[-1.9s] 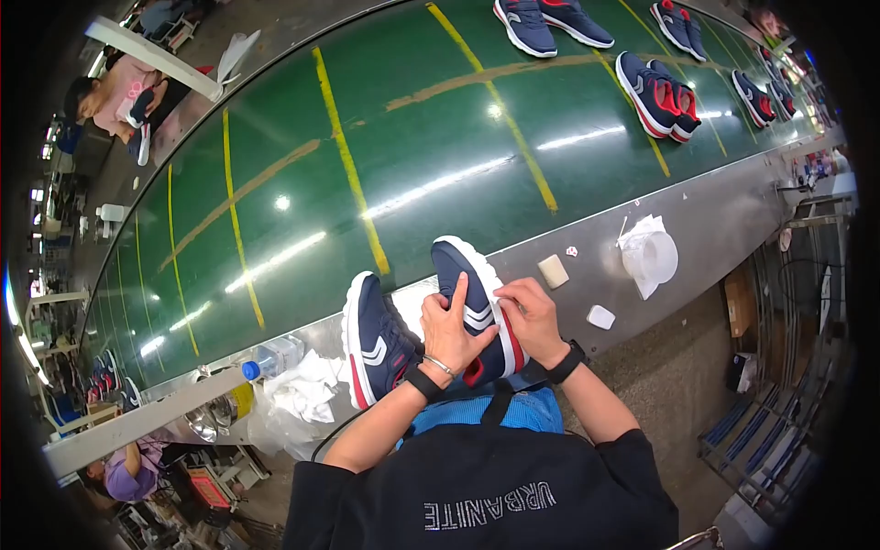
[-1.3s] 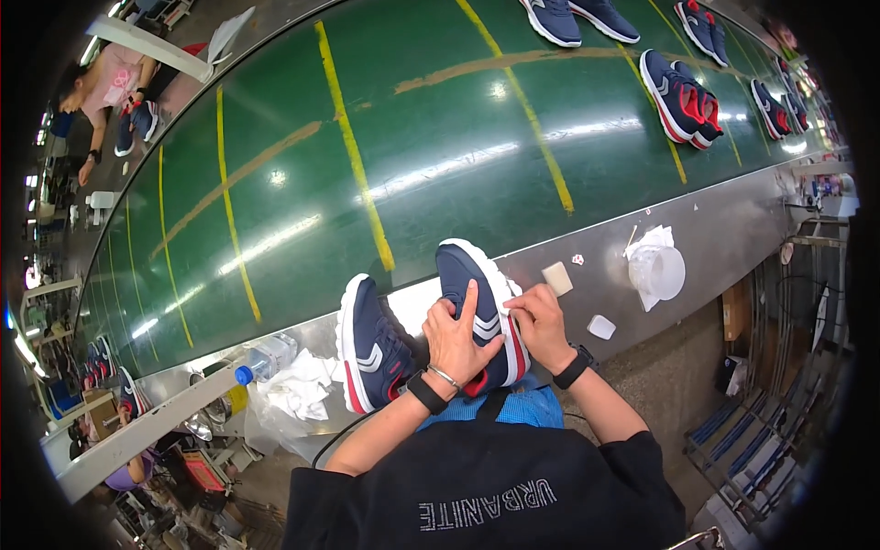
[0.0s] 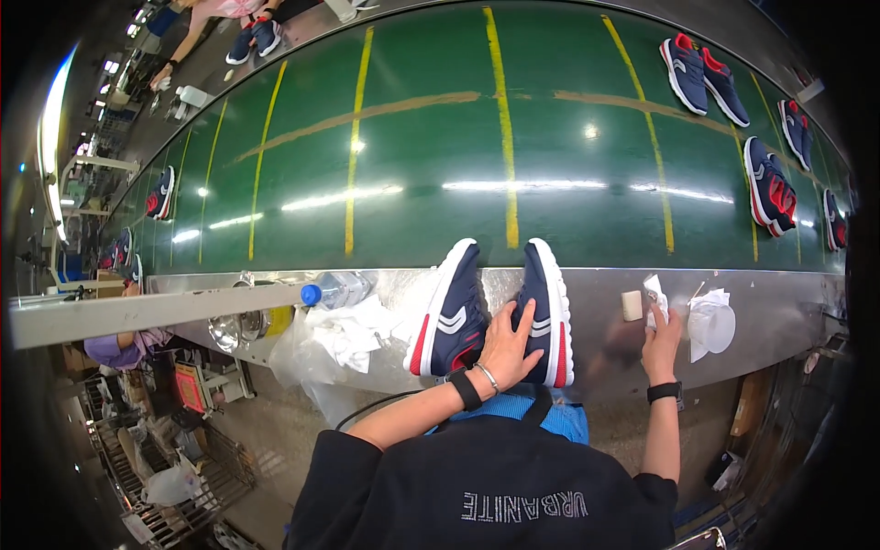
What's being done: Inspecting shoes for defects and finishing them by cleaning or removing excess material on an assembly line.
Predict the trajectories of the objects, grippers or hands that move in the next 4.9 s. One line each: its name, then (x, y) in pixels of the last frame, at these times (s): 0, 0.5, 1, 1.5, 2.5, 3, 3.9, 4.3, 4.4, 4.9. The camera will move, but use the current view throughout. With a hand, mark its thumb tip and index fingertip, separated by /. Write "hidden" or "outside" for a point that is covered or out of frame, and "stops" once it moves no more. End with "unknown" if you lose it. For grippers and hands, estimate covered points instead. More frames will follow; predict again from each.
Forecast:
navy sneaker with red lining (first pair, left foot): (447, 313) (455, 307) (455, 290) (473, 271) (480, 288) (476, 294) (591, 178) stops
navy sneaker with red lining (first pair, right foot): (545, 313) (541, 308) (551, 293) (539, 270) (535, 294) (535, 288) (602, 258) stops
left hand: (537, 352)/(529, 301) (437, 311)/(422, 294) (416, 280)/(438, 282) (441, 265)/(475, 263) (448, 304)/(462, 303) (450, 314)/(466, 311) (475, 347)/(479, 338) (461, 366)/(463, 356) (452, 376)/(454, 365) (326, 414)/(332, 414)
right hand: (654, 326)/(656, 307) (551, 328)/(565, 297) (580, 297)/(571, 283) (574, 270)/(544, 258) (559, 317)/(559, 302) (494, 370)/(489, 340) (583, 221)/(588, 202) outside outside (178, 250)/(170, 216)

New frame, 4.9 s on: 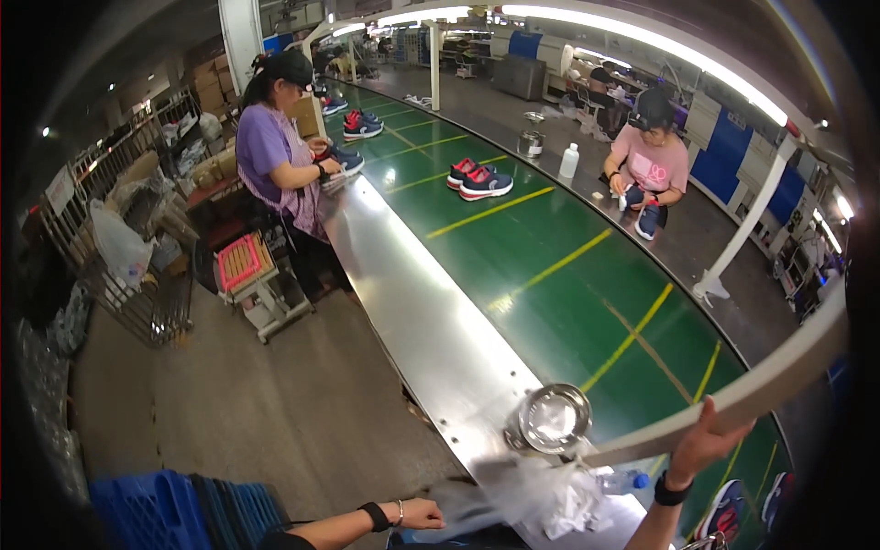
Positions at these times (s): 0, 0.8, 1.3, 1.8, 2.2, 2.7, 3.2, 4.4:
navy sneaker with red lining (second pair, left foot): (467, 173) (467, 173) (471, 172) (468, 197) (413, 262) (442, 486) outside (624, 543)
navy sneaker with red lining (second pair, right foot): (485, 184) (485, 184) (486, 192) (487, 204) (420, 289) (446, 526) outside outside
left hand: (445, 525)/(437, 524) (427, 251)/(439, 239) (463, 204)/(469, 190) (463, 219)/(467, 210) (358, 276)/(385, 270) (365, 481)/(399, 472) outside/(471, 549) outside

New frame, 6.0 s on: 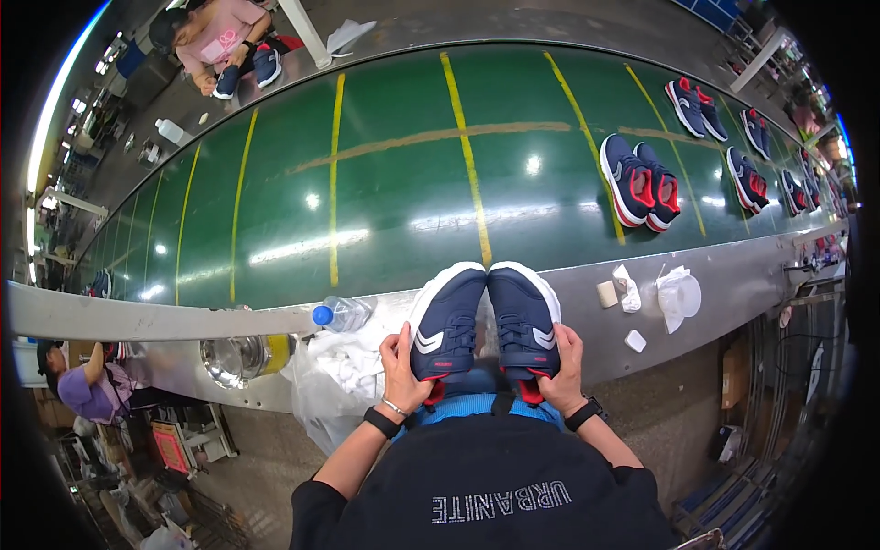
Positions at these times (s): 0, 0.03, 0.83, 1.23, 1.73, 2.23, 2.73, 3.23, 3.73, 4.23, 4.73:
navy sneaker with red lining (second pair, left foot): (445, 324) (447, 325) (450, 325) (445, 320) (440, 306) (441, 303) (442, 308) (441, 289) (449, 303) (437, 317) (432, 318)
navy sneaker with red lining (second pair, right foot): (524, 324) (525, 326) (513, 320) (521, 314) (527, 300) (497, 300) (492, 305) (493, 280) (498, 299) (497, 315) (496, 319)
left hand: (439, 370)/(405, 323) (440, 371)/(405, 324) (419, 330)/(420, 321) (421, 313)/(422, 304) (412, 297)/(432, 299) (411, 298)/(444, 298) (411, 309)/(435, 308) (422, 260)/(452, 287) (438, 296)/(449, 301) (425, 344)/(434, 335) (418, 348)/(425, 336)
right hand: (542, 366)/(557, 325) (542, 366)/(557, 326) (537, 328)/(535, 312) (549, 310)/(542, 301) (563, 294)/(536, 290) (530, 290)/(498, 285) (519, 300)/(500, 297) (508, 248)/(492, 264) (507, 285)/(505, 300) (504, 346)/(495, 331) (507, 342)/(496, 332)

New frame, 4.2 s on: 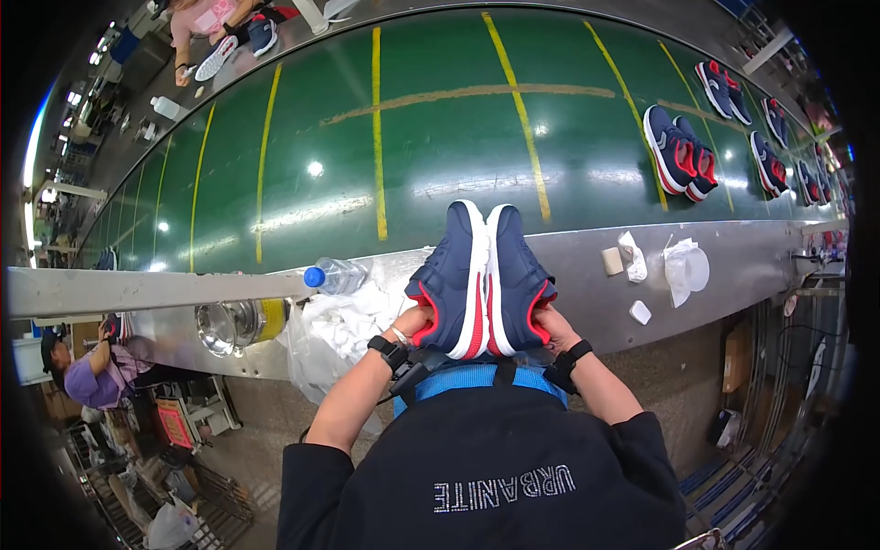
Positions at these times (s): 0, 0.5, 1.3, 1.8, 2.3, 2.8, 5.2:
navy sneaker with red lining (second pair, left foot): (452, 280) (446, 282) (441, 291) (455, 280) (465, 236) (490, 146) hidden
navy sneaker with red lining (second pair, right foot): (517, 279) (515, 284) (521, 293) (510, 284) (516, 226) (536, 139) hidden
left hand: (439, 309)/(449, 300) (432, 314)/(438, 301) (426, 315)/(434, 304) (449, 324)/(425, 296) (448, 307)/(438, 289) (461, 350)/(464, 340) (141, 282)/(135, 266)
right hand: (524, 312)/(514, 296) (527, 308)/(515, 297) (536, 314)/(529, 302) (526, 313)/(542, 285) (496, 294)/(499, 275) (507, 193)/(504, 157) unknown

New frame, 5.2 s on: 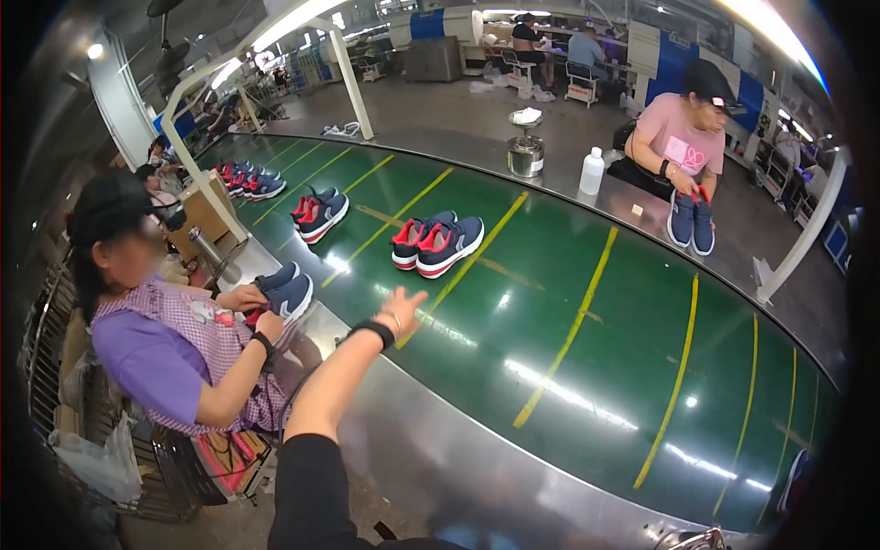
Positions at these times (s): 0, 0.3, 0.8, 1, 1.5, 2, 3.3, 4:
navy sneaker with red lining (third pair, left foot): (419, 238) (430, 230) (454, 262) (488, 330) outside hidden hidden hidden
navy sneaker with red lining (third pair, right foot): (450, 246) (455, 247) (474, 270) (507, 346) outside hidden hidden hidden
left hand: (420, 335)/(429, 304) (421, 275)/(422, 251) (453, 299)/(440, 279) (455, 366)/(451, 340) outside unknown

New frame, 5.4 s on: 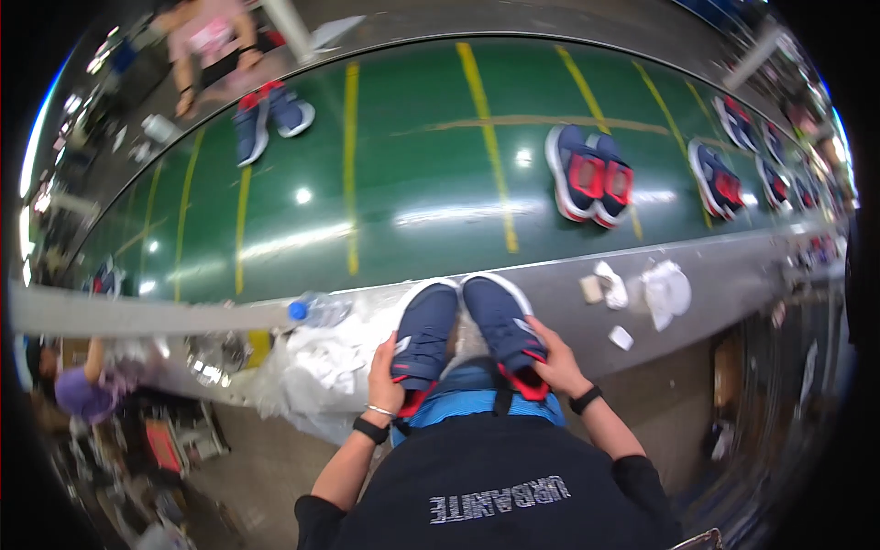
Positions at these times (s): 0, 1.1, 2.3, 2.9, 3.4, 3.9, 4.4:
small white wiping cloth: (610, 285) (481, 264) (439, 282) (436, 281) (448, 283) stops
left hand: (399, 373)/(394, 334) (452, 357)/(431, 306) unknown
right hand: (532, 359)/(530, 321) (496, 278)/(497, 272) (454, 295)/(447, 294) (447, 294)/(446, 295) (458, 298)/(457, 299) stops

